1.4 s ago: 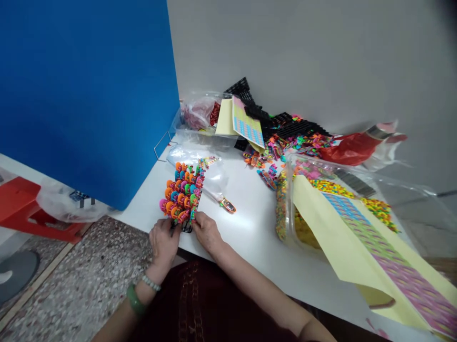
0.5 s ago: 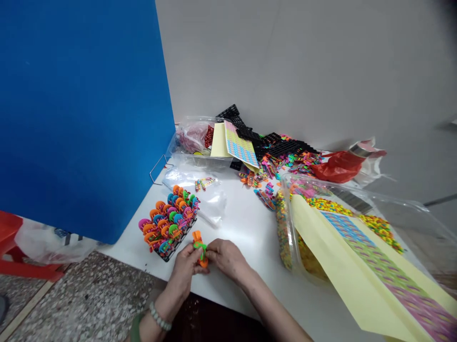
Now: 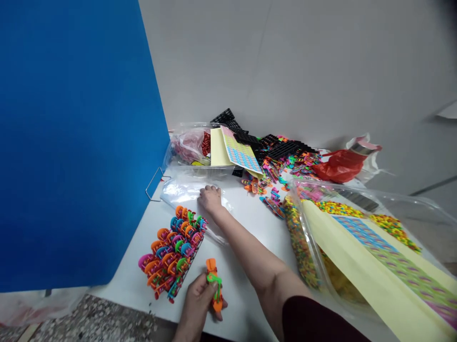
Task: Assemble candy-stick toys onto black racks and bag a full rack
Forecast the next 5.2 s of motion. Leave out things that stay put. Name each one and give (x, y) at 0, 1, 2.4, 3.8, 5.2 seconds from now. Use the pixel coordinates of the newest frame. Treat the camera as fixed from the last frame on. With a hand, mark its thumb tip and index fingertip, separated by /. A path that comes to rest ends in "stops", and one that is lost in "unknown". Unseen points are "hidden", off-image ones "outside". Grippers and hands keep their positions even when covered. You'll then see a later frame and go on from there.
orange toy skateboard with green rider: (214, 283) (228, 274) outside (217, 317) (212, 325)
small candy stick: hidden (249, 244) (272, 317) (244, 327) (238, 327)
left hand: (218, 278)/(219, 285) (234, 272)/(227, 274) outside (225, 308)/(225, 308) (226, 317)/(221, 316)
right hand: (201, 197)/(201, 195) (256, 252)/(251, 249) (266, 330)/(264, 299) (244, 329)/(243, 318) (243, 331)/(239, 336)

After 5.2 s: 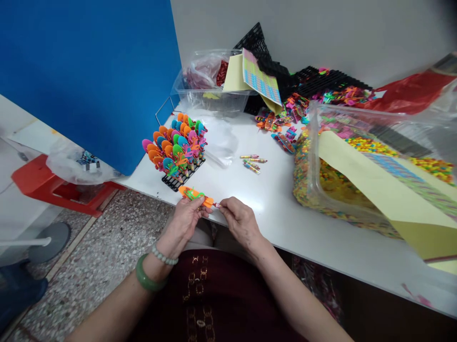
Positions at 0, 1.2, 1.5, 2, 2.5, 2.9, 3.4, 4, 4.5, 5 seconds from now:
black rack of candy-stick toys: (178, 153) (182, 157) (203, 158) (202, 156) (201, 154) (201, 156) (203, 155) (188, 148) stops
orange toy skateboard with green rider: (196, 197) (214, 183) (224, 182) (205, 176) (196, 174) (196, 177) (196, 174) (170, 162) stops
small candy stick: (258, 161) (258, 161) (258, 161) (258, 161) (258, 161) (258, 161) (258, 161) (258, 150) (257, 142) hidden
green candy stick: (251, 168) (251, 168) (251, 168) (251, 168) (251, 168) (251, 168) (251, 168) (245, 163) (247, 151) (247, 151)
left hand: (208, 196)/(206, 199) (170, 184)/(173, 182) (192, 195)/(194, 190) (194, 193)/(195, 191) (191, 194)/(195, 193) (192, 194)/(195, 192) (191, 194)/(194, 191) (175, 178)/(172, 177) (211, 190)/(213, 194) (209, 188)/(211, 191)
right hand: (222, 208)/(218, 212) (216, 206)/(216, 205) (219, 203)/(220, 202) (198, 189)/(198, 189) (197, 189)/(196, 191) (196, 189)/(196, 190) (195, 190)/(194, 191) (253, 167)/(250, 165) (264, 148)/(258, 144) (270, 146)/(268, 143)

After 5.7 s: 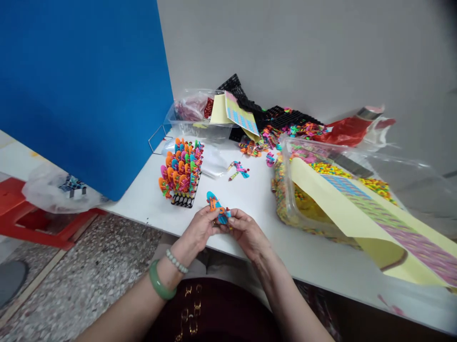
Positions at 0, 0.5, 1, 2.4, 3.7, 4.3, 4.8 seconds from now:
black rack of candy-stick toys: (181, 173) (181, 173) (181, 173) (186, 175) (191, 183) stops
small candy stick: hidden (229, 224) (228, 228) (191, 216) hidden hidden hidden
blue toy skateboard with orange rider: (218, 209) (213, 212) (213, 214) (199, 197) (185, 202) (188, 206) (172, 194)
left hand: (224, 209)/(222, 210) (214, 209)/(215, 213) (217, 211)/(215, 214) (177, 206)/(177, 202) (191, 218)/(192, 217) (188, 216)/(191, 216) (186, 213)/(185, 214)
right hand: (229, 219)/(228, 217) (231, 230)/(226, 228) (229, 228)/(225, 229) (193, 217)/(196, 217) (195, 216)/(193, 216) (195, 214)/(191, 213) (197, 213)/(191, 213)

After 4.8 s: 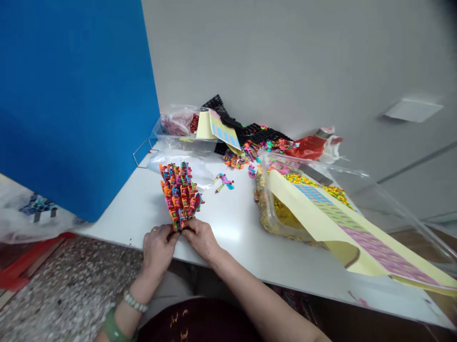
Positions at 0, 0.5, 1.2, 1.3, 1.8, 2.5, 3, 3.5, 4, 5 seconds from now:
black rack of candy-stick toys: (180, 196) (164, 188) stops
yellow candy stick: (219, 187) (219, 187) (219, 187) (219, 187) (232, 200) (227, 225) (215, 237) (214, 243) (214, 242) (208, 236)
blue toy skateboard with orange rider: (160, 212) (144, 200) (144, 200) (144, 200) (144, 200) (144, 200) (144, 200) (144, 200) (144, 200) hidden
blue toy skateboard with pink rider: (226, 181) (226, 181) (226, 181) (223, 177) (225, 192) (196, 233) (198, 236) (198, 237) (199, 233) (191, 229)
left hand: (173, 230)/(172, 231) (156, 224)/(154, 229) (193, 233)/(192, 241) (193, 233)/(192, 241) (199, 231)/(198, 233) (198, 227)/(204, 232) (204, 228)/(205, 236) (206, 229)/(205, 236) (212, 253)/(207, 239) (198, 234)/(197, 233)
right hand: (186, 230)/(179, 230) (245, 190)/(243, 186) (237, 190)/(233, 180) (233, 183)/(228, 176) (231, 200)/(226, 196) (218, 227)/(220, 227) (211, 240)/(207, 241) (208, 244)/(206, 245) (210, 243)/(207, 244) (210, 240)/(207, 238)

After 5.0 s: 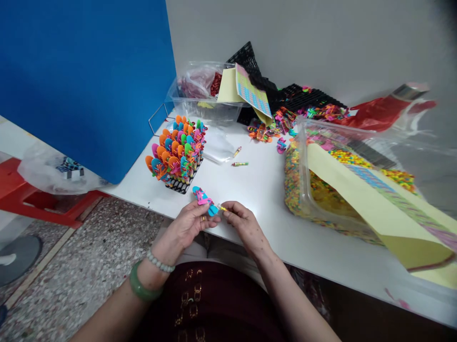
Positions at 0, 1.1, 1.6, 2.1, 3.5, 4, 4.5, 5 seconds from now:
black rack of candy-stick toys: (178, 155) (178, 155) (178, 155) (178, 155) (182, 163) (186, 165) (185, 165) (182, 167)
yellow candy stick: (223, 209) (219, 210) (217, 212) (213, 210) hidden hidden hidden hidden
blue toy skateboard with pink rider: (205, 200) (205, 196) (203, 195) (200, 192) (183, 192) (185, 192) (182, 193) (168, 185)
left hand: (212, 206)/(211, 205) (216, 204)/(211, 205) (215, 203)/(210, 206) (214, 200)/(209, 209) (176, 194)/(176, 190) (180, 200)/(180, 197) (181, 202)/(180, 197) (175, 199)/(176, 198)
right hand: (224, 213)/(221, 211) (220, 212)/(221, 210) (220, 214)/(215, 215) (213, 211)/(214, 216) (187, 201)/(187, 202) (188, 198)/(191, 204) (189, 200)/(189, 203) (186, 201)/(181, 198)

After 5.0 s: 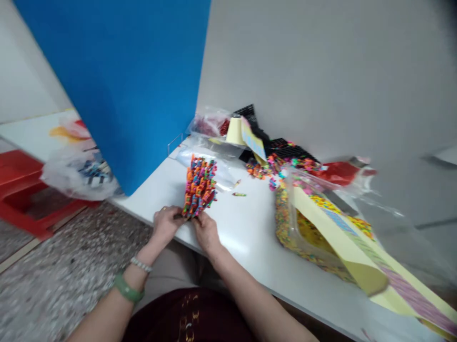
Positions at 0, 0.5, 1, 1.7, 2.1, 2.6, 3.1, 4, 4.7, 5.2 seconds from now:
black rack of candy-stick toys: (199, 188) (189, 180) stops
green candy stick: (239, 195) (237, 193) hidden hidden hidden hidden (235, 227) (239, 223) (230, 235) (228, 236)
blue toy skateboard with pink rider: (190, 202) (180, 194) stops
orange toy skateboard with orange rider: hidden hidden hidden (248, 209) (245, 209) (246, 213) (227, 224) (226, 221) (215, 222) (214, 223)
orange toy skateboard with green rider: hidden hidden hidden (252, 200) (254, 204) (257, 210) stops
left hand: (185, 216)/(184, 216) (168, 211)/(167, 212) (202, 220)/(199, 224) (202, 219)/(200, 220) (227, 232)/(227, 235) (238, 218)/(237, 218) (233, 226)/(228, 227) (239, 231)/(234, 230) (222, 228)/(222, 227) (221, 228)/(220, 226)
right hand: (195, 220)/(190, 216) (245, 195)/(241, 194) (251, 167)/(249, 164) (257, 208)/(252, 204) (253, 211)/(248, 207) (253, 219)/(251, 218) (236, 234)/(237, 235) (241, 224)/(243, 225) (235, 238)/(230, 237) (231, 238)/(228, 238)

